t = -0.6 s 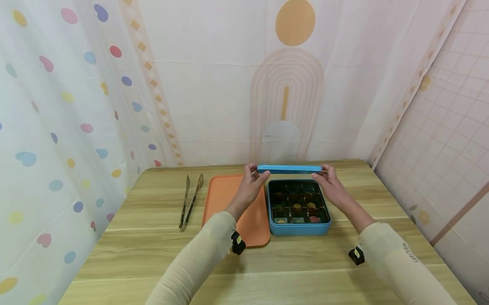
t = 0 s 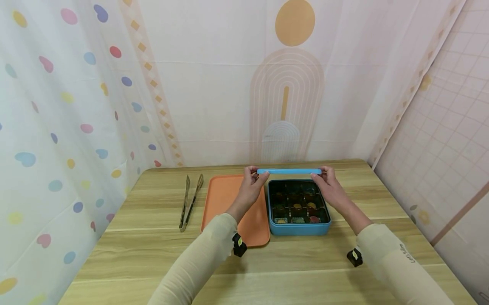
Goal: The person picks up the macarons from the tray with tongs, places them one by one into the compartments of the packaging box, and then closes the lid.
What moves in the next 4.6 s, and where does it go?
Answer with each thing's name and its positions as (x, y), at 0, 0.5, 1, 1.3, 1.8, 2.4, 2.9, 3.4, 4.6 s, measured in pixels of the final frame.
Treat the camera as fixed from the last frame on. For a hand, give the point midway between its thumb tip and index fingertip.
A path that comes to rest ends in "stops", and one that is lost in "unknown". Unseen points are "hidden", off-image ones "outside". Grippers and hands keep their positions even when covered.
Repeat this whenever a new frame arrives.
blue box lid: (290, 171) (290, 173) (289, 180) (290, 183) (294, 189) (297, 198) (297, 200) (298, 200) hidden
left hand: (252, 170) (253, 173) (254, 183) (257, 188) (262, 196) (265, 206) stops
right hand: (304, 171) (303, 174) (303, 184) (304, 189) (308, 197) (310, 205) stops

